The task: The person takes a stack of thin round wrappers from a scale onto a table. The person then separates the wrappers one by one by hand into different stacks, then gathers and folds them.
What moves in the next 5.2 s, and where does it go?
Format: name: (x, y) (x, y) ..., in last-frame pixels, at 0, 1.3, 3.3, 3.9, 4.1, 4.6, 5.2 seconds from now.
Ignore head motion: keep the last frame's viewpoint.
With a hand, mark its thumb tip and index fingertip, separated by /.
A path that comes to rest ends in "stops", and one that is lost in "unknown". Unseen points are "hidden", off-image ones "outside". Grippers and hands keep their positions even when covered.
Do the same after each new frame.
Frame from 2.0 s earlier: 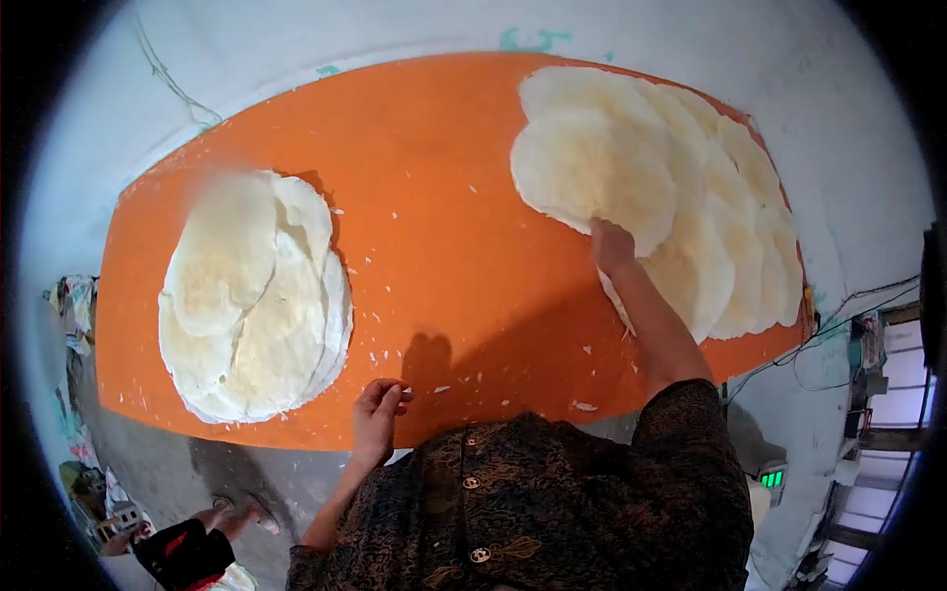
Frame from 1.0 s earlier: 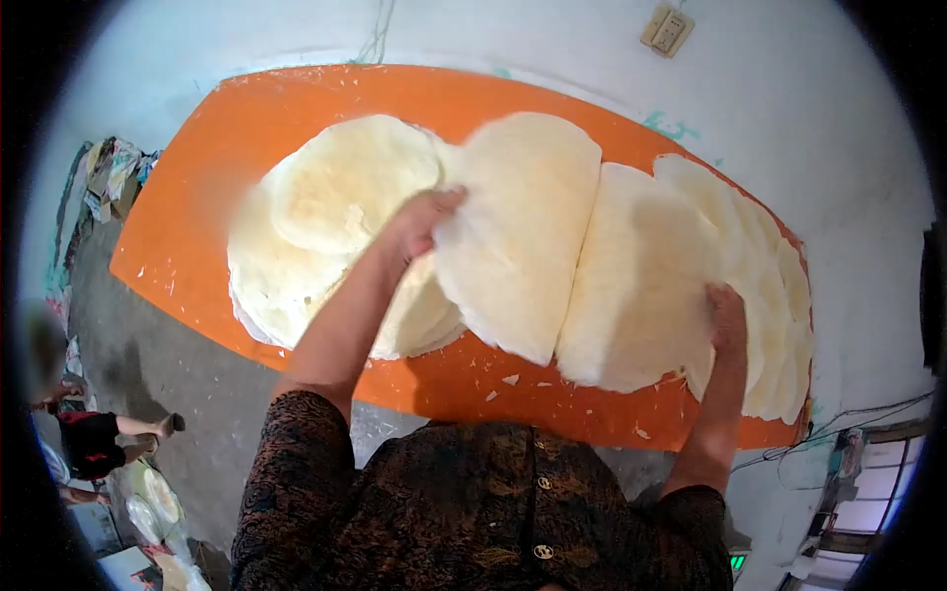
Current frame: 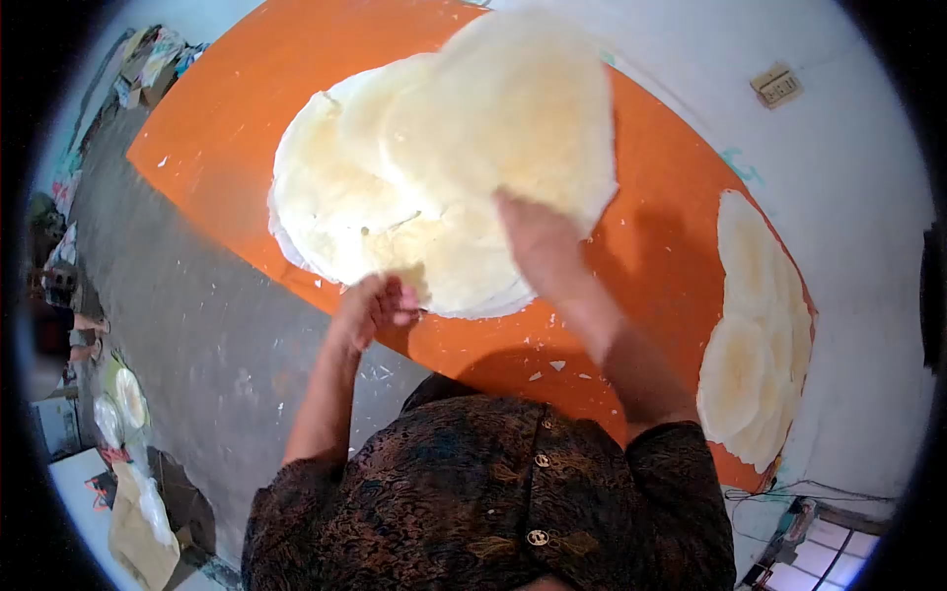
thin round wrapper: (521, 126) (475, 222) (475, 222) (475, 222) (475, 222) (475, 222) hidden
thin round wrapper: hidden hidden (620, 346) (461, 70) (391, 131) (374, 130) (374, 130)
thin round wrapper: (732, 377) (743, 372) (687, 412) (700, 396) (696, 388) (728, 277) (411, 176)
left hand: (382, 272)/(399, 281) (547, 365)/(545, 380) (560, 303)/(562, 300) (375, 121)/(374, 117) (337, 177)/(336, 181) (331, 201)/(316, 199) (392, 358)/(394, 356)
right hand: (518, 227)/(503, 192) (726, 382)/(727, 382) (722, 457)/(719, 453) (766, 387)/(764, 381) (768, 366)/(768, 360) (767, 200)/(766, 198) (402, 249)/(392, 244)

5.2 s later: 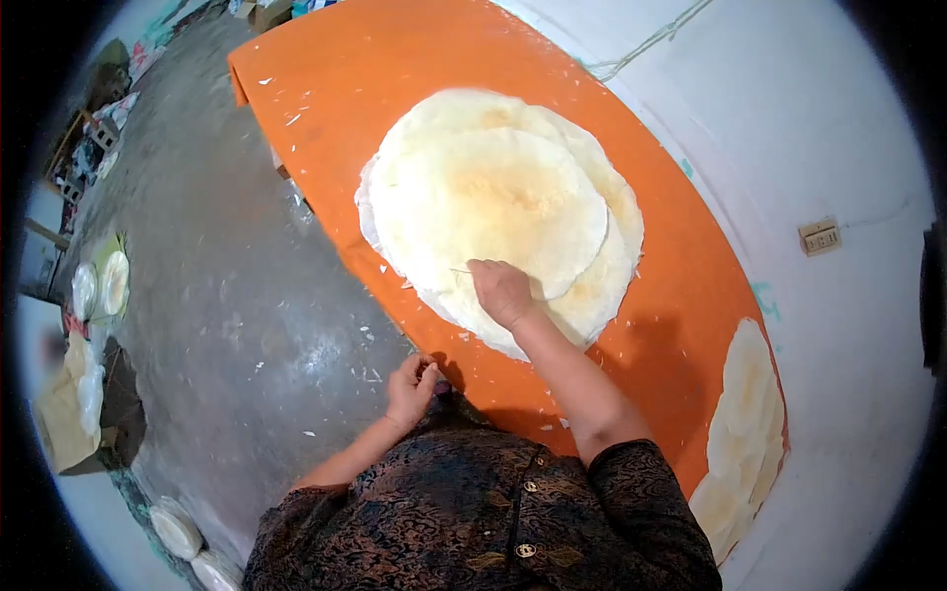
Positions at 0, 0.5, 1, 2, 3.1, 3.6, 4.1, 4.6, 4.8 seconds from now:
thin round wrapper: (503, 211) (477, 200) stops
thin round wrapper: hidden hidden hidden hidden hidden (642, 397) (643, 411) (555, 263) (574, 259)
thin round wrapper: hidden hidden hidden (743, 379) (654, 436) (657, 439) (682, 448) (674, 436) (691, 441)
left hand: (435, 364)/(435, 363) (434, 367)/(433, 368) (563, 391)/(562, 383) (636, 414)/(645, 384) (649, 396)/(647, 402) (655, 422)/(656, 416) (668, 384)/(662, 388) (500, 234)/(507, 239) (543, 227)/(544, 227)
right hand: (483, 271)/(474, 263) (411, 237)/(409, 215) (594, 275)/(588, 271) (721, 403)/(728, 398) (639, 432)/(658, 415) (642, 436)/(650, 418) (693, 468)/(688, 465) (710, 478)/(713, 470) (729, 462)/(730, 456)

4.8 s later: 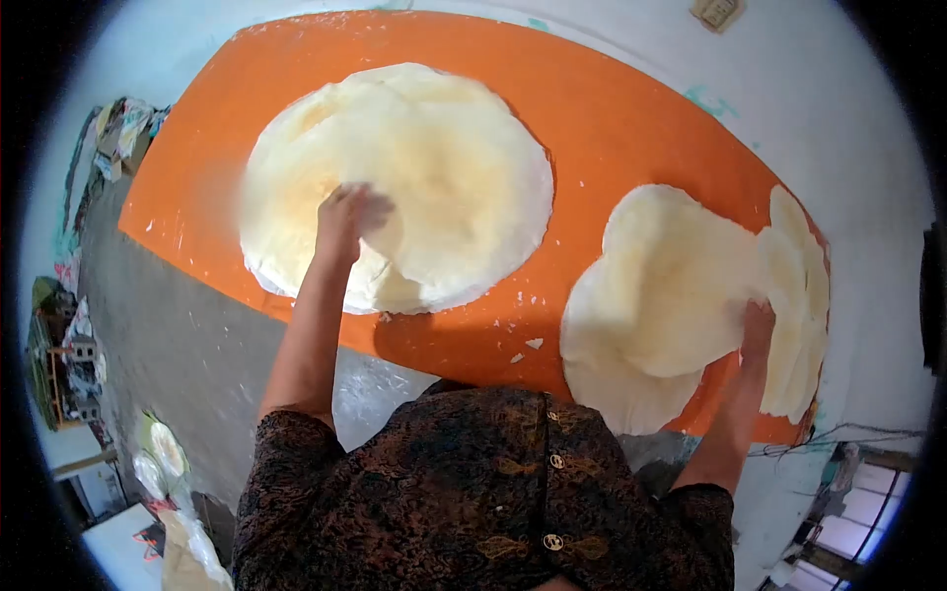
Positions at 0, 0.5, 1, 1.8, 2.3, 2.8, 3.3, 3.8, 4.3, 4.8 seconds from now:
thin round wrapper: (441, 185) (418, 204) (420, 230) stops
thin round wrapper: (695, 293) (641, 96) (424, 121) (447, 114) stops
thin round wrapper: hidden hidden hidden hidden (608, 301) (670, 259) (328, 115) (318, 140) hidden hidden
thin round wrapper: (614, 377) (614, 377) (614, 377) (707, 358) (683, 352) (722, 342) (698, 306) (688, 227) (303, 179) (334, 191)
left hand: (360, 188)/(369, 185) (319, 233)/(322, 236) (384, 318)/(391, 315) (623, 330)/(626, 330) (613, 329)/(613, 323) (649, 194)/(638, 200) (301, 166)/(304, 164) (313, 203)/(326, 208) (334, 305)/(350, 311) (408, 351)/(420, 360)
right hand: (750, 300)/(750, 291) (685, 82)/(676, 57) (476, 199)/(472, 161) (625, 359)/(644, 337) (614, 338)/(619, 325) (768, 382)/(757, 365) (756, 335)/(752, 325) (742, 124)/(734, 115) (308, 248)/(298, 241) (385, 275)/(374, 245)

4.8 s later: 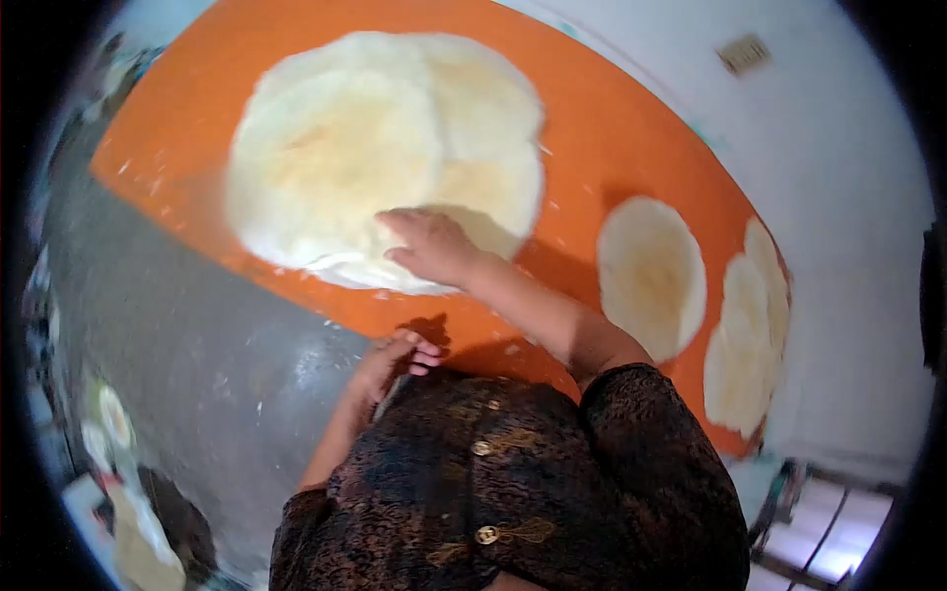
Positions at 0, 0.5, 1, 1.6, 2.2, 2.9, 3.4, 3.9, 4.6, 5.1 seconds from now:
thin round wrapper: hidden hidden hidden (612, 294) (539, 186) (418, 207) (418, 207) (418, 207) hidden hidden
thin round wrapper: (651, 276) (681, 287) (692, 330) (711, 348) (695, 283) outside (451, 91) (590, 149) hidden hidden
thin round wrapper: hidden (734, 370) (734, 370) (734, 370) (734, 370) (734, 370) (734, 370) (734, 370) (708, 381) (704, 383)
left hand: (415, 334)/(425, 345) (538, 318)/(540, 332) (611, 268)/(616, 278) (642, 317)/(645, 305) (467, 142)/(471, 140) (325, 242)/(313, 234) (406, 332)/(409, 328) (586, 349)/(585, 350) (706, 368)/(699, 366) (696, 355)/(696, 363)
right hand: (403, 251)/(396, 216) (615, 295)/(619, 284) (634, 378)/(632, 364) (650, 316)/(648, 303) (763, 311)/(756, 305) (619, 60)/(607, 47) (451, 171)/(444, 150) (694, 337)/(710, 328) (698, 405)/(698, 402) (719, 396)/(717, 388)

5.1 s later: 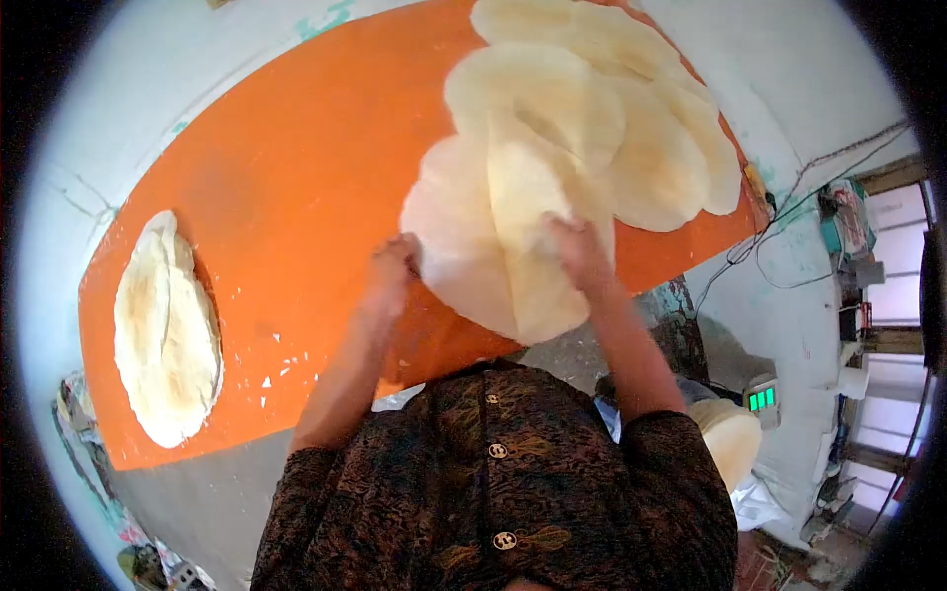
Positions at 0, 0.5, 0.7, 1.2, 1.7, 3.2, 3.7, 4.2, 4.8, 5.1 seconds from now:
thin round wrapper: (459, 236) (324, 292) (314, 297) (281, 355) stops
thin round wrapper: (550, 222) (594, 188) (497, 70) (385, 142) stops
thin round wrapper: hidden hidden hidden hidden hidden (398, 222) (378, 274) (412, 292) stops
thin round wrapper: (533, 96) (533, 96) (533, 96) (533, 96) (534, 101) (572, 136) (390, 42) (305, 224) (294, 225) (294, 225)
thin round wrapper: (658, 163) (658, 163) (658, 163) (658, 163) (658, 163) (658, 163) (658, 163) (658, 163) (637, 149) (653, 153)
left hand: (410, 243)/(413, 255) (243, 324)/(228, 321) (326, 332)/(289, 310) (353, 337)/(319, 309) (425, 299)/(403, 286) (339, 269)/(346, 265) (314, 330)/(310, 326) (341, 384)/(326, 381) (577, 212)/(574, 218) (597, 171)/(594, 178)
right hand: (543, 235)/(539, 225) (620, 79)/(621, 71) (410, 48)/(402, 36) (437, 196)/(430, 164) (574, 156)/(566, 147) (652, 97)/(648, 98) (373, 31)/(356, 23) (385, 253)/(361, 225) (621, 171)/(614, 155) (671, 150)/(658, 141)

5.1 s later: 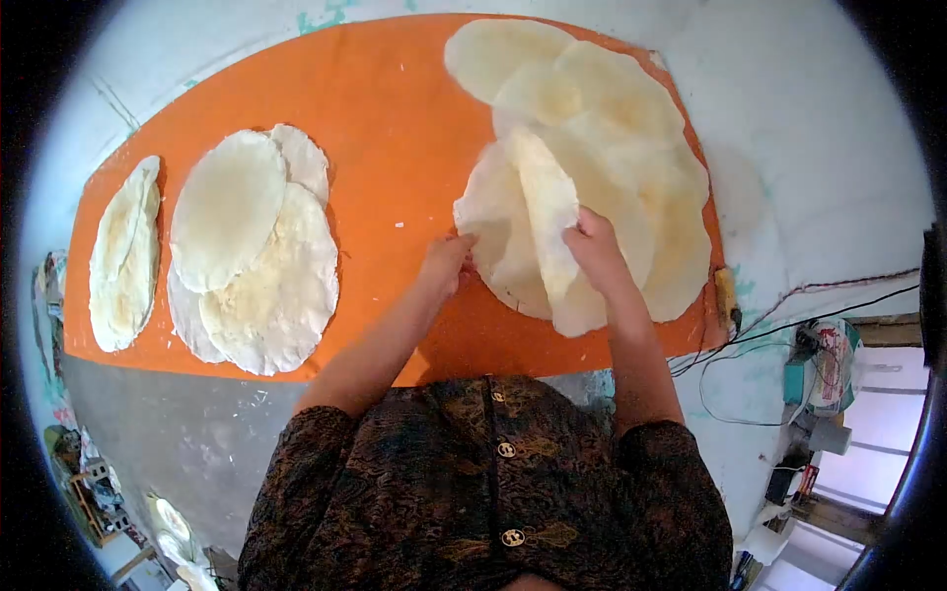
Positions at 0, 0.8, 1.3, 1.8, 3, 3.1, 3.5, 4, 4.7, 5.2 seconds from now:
thin round wrapper: (496, 229) (394, 149) (238, 260) (225, 289) (225, 289) (225, 289) (225, 289) (225, 289) hidden hidden
thin round wrapper: (565, 229) (595, 145) (236, 116) (269, 190) (269, 190) (269, 190) (269, 190) hidden hidden hidden
thin round wrapper: hidden hidden hidden hidden hidden hidden (353, 266) (205, 217) (203, 338) hidden
thin round wrapper: hidden hidden hidden hidden (499, 264) (473, 264) (424, 273) (494, 196) (214, 223) (237, 247)
left hand: (475, 236)/(476, 242) (235, 151)/(242, 139) (201, 347)/(201, 340) (216, 365)/(215, 360) (466, 266)/(469, 235) (433, 269)/(445, 236) (352, 279)/(369, 249) (189, 221)/(201, 209) (166, 308)/(176, 312) (247, 314)/(248, 303)
right hand: (568, 231)/(558, 216) (639, 73)/(619, 55) (207, 173)/(202, 166) (339, 231)/(345, 203) (464, 194)/(466, 204) (425, 194)/(428, 211) (360, 228)/(359, 226) (586, 142)/(579, 128) (250, 292)/(241, 284) (432, 241)/(437, 214)

